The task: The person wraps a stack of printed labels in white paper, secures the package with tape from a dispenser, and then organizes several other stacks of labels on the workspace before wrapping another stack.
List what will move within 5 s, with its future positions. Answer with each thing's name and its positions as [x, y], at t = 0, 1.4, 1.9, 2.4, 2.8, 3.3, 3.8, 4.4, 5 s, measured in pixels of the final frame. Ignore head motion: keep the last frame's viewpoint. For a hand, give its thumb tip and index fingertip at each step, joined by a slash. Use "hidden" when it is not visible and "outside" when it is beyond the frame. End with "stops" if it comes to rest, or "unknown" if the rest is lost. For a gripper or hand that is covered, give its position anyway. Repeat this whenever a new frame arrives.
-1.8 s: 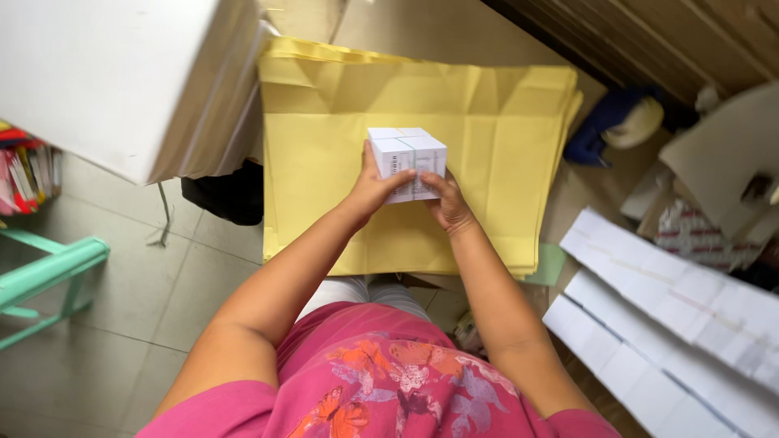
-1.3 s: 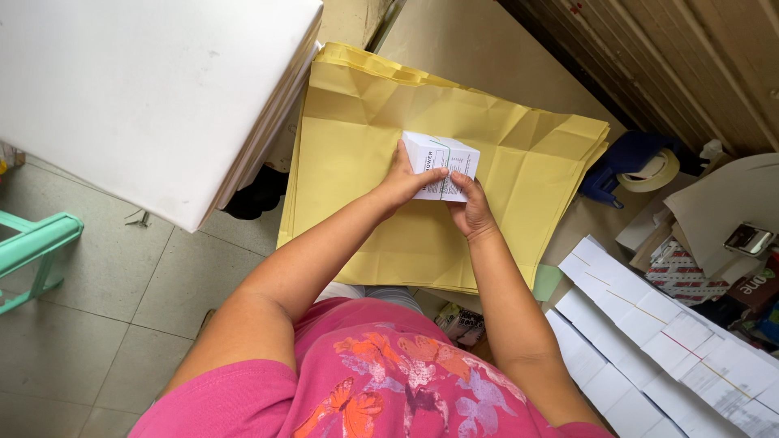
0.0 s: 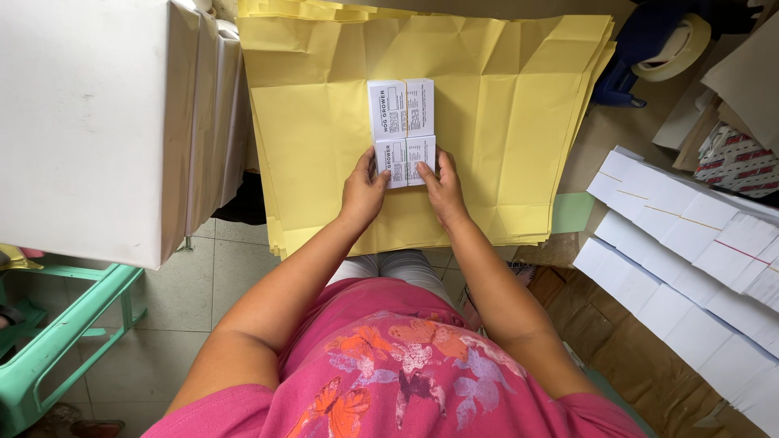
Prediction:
label bundle with yellow band: hidden hidden hidden hidden hidden hidden outside [448, 267] [403, 207]
label bundle with yellow band: hidden outside outside outside outside outside outside [506, 251] [462, 199]
left hand: [387, 172]/[371, 148] outside outside outside outside outside outside [465, 268]/[431, 236] [389, 224]/[376, 212]
right hand: [421, 160]/[428, 142] outside outside outside outside outside outside [531, 261]/[515, 236] [465, 203]/[457, 166]

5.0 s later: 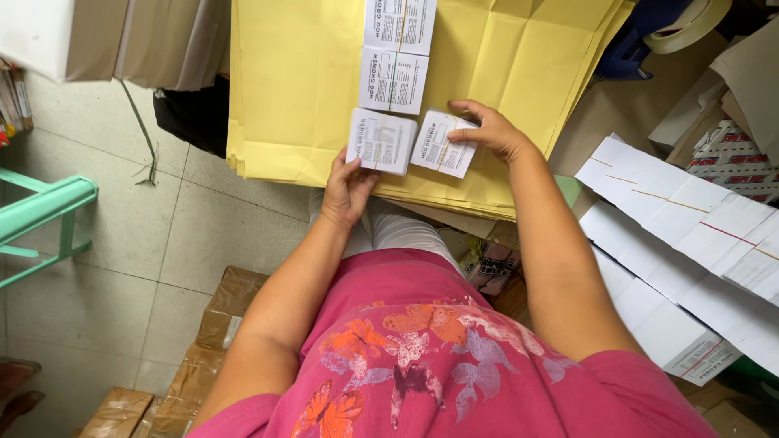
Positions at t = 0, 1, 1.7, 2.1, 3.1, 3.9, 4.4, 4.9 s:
label bundle with red band: [694, 352] [694, 352] [694, 352] [694, 352] [694, 352] [698, 352] [657, 371] [540, 314]
label bundle with yellow band: [651, 322] [651, 322] [651, 322] [651, 322] [651, 322] [637, 313] [636, 311] [509, 262]
left hand: [361, 156]/[351, 143] [372, 136]/[351, 107] [379, 136]/[351, 100] [376, 134]/[347, 98] [467, 179]/[478, 127] [614, 288]/[645, 279] [633, 332]/[622, 315] [563, 300]/[536, 244]
right hand: [447, 147]/[446, 109] [451, 134]/[470, 110] [454, 131]/[466, 116] [436, 131]/[451, 121] [497, 177]/[513, 168] [723, 406]/[664, 361] [641, 388]/[650, 359] [545, 320]/[543, 297]

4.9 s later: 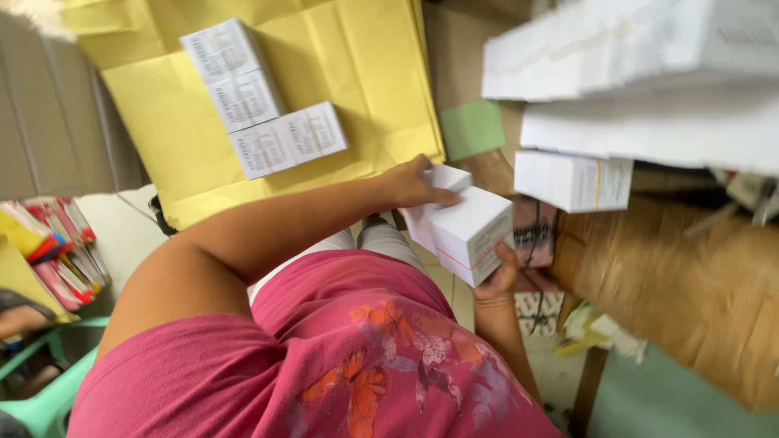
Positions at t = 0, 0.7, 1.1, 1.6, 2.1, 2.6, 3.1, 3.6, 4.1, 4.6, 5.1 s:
label bundle with red band: [472, 234] [280, 65] [291, 85] stops
label bundle with yellow band: [432, 201] [169, 121] [186, 89] [245, 36] [279, 37] [283, 36] outside [436, 175] [566, 236] [513, 189] [517, 179]
label bundle with yellow band: [596, 184] [596, 184] [596, 184] [596, 184] [596, 184] [596, 184] [596, 184] [596, 184] [596, 184] [588, 174] [559, 192]
left hand: [461, 204]/[435, 170] [148, 117]/[138, 121] [160, 81]/[157, 87] [200, 38]/[212, 35] [228, 85]/[204, 71] [217, 87]/[198, 60] [222, 12]/outside [617, 67]/outside [598, 208]/[604, 147] [527, 179]/[513, 169] [533, 172]/[509, 167]
right hand: [502, 242]/[496, 222] [294, 67]/[298, 39] [298, 86]/[309, 56] [248, 21]/[266, 4] [280, 28]/[293, 4] [271, 20]/[293, 17] outside [468, 148]/[484, 145] [576, 236]/[604, 219] [630, 179]/[642, 204] [576, 203]/[589, 224]

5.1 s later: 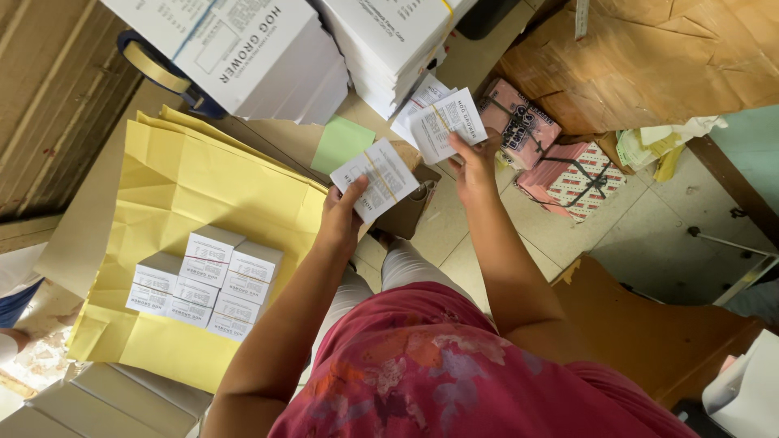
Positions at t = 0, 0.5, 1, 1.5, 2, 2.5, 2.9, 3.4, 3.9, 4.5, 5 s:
label bundle with yellow band: [375, 180] [440, 112] [424, 117] stops
label bundle with yellow band: [447, 125] [547, 181] [451, 221] [250, 238] [190, 230] [180, 233] [178, 235] [188, 241] [151, 243] stops
yellow and white wrapping sheet: [195, 255] [195, 255] [195, 255] [195, 255] [195, 255] [195, 255] [195, 255] [195, 255] [195, 255] [195, 255] [227, 258]
left hand: [371, 173]/[362, 178] [441, 111]/[423, 127] [388, 180]/[384, 188] [214, 278]/[218, 269] [129, 299]/[139, 304] [149, 297]/[124, 293] [153, 297]/[135, 299] [171, 293]/[158, 294] [132, 225]/[137, 225] [134, 226]/[149, 234] [139, 342]/[145, 336]
right hand: [450, 133]/[483, 130] [559, 192]/[577, 168] [466, 217]/[460, 181] [227, 239]/[218, 218] [165, 239]/[159, 217] [156, 231]/[133, 227] [125, 242]/[123, 226] [140, 262]/[160, 244] [250, 316]/[262, 314] [272, 315]/[273, 308] [294, 180]/[292, 155]

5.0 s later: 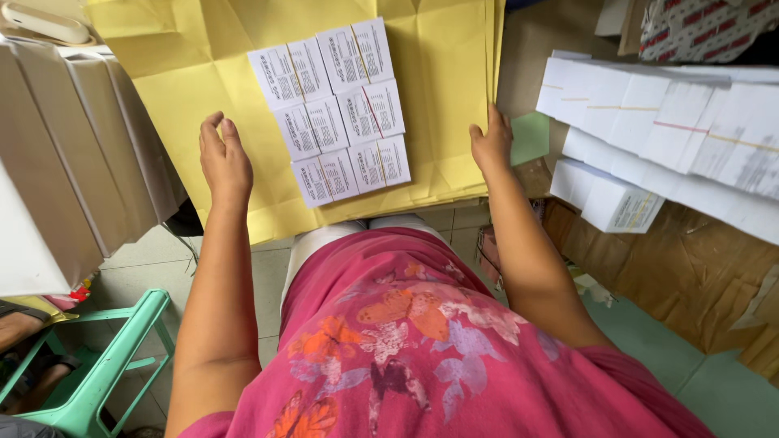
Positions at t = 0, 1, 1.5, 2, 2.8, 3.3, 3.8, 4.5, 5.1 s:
yellow and white wrapping sheet: [323, 103] [338, 113] [334, 107] [338, 104] [337, 103] [343, 108] [342, 126] [342, 113] [331, 98]
left hand: [227, 121]/[222, 114] [344, 119]/[332, 123] [340, 117]/[334, 125] [210, 147]/[159, 148] [330, 139]/[326, 155] [348, 125]/[347, 124] [358, 126]/[354, 128] [354, 126]/[356, 126] [363, 128]/[371, 121]
right hand: [474, 126]/[492, 106] [354, 152]/[362, 153] [366, 147]/[344, 94] [364, 144]/[345, 90] [354, 156]/[340, 92] [365, 138]/[338, 95] [360, 210]/[365, 204] [397, 234]/[410, 240] outside

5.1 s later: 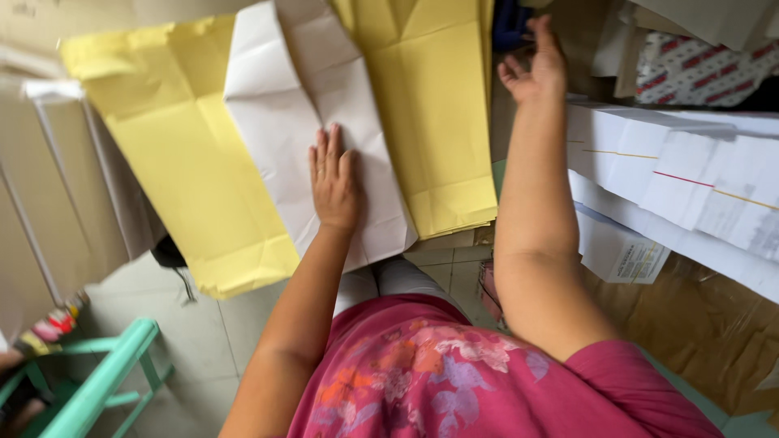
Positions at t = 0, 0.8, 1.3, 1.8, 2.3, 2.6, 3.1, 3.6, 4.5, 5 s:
yellow and white wrapping sheet: [316, 134] [327, 130] [315, 132] [320, 146] [315, 142] [312, 142] [309, 142] [328, 155] [328, 161] [322, 168]
strip of clear tape: hidden [535, 57] [489, 78] [319, 172] [298, 175] [298, 183] stops
left hand: [345, 167]/[354, 160] [349, 162]/[353, 157] [344, 167]/[346, 168] [378, 189]/[367, 181] [348, 178]/[338, 184] [292, 140]/[241, 120] [252, 82]/[249, 80] [286, 77]/[267, 69] [274, 65]/[272, 44] [272, 89]/[272, 94]
right hand: [551, 17]/[533, 24] [527, 75]/[524, 93] [493, 82]/[495, 86] [323, 166]/[336, 166] [338, 163]/[368, 152] [355, 137]/[368, 112] [331, 61]/[339, 58] [338, 60]/[345, 46] [288, 86]/[282, 62] [308, 88]/[309, 52]

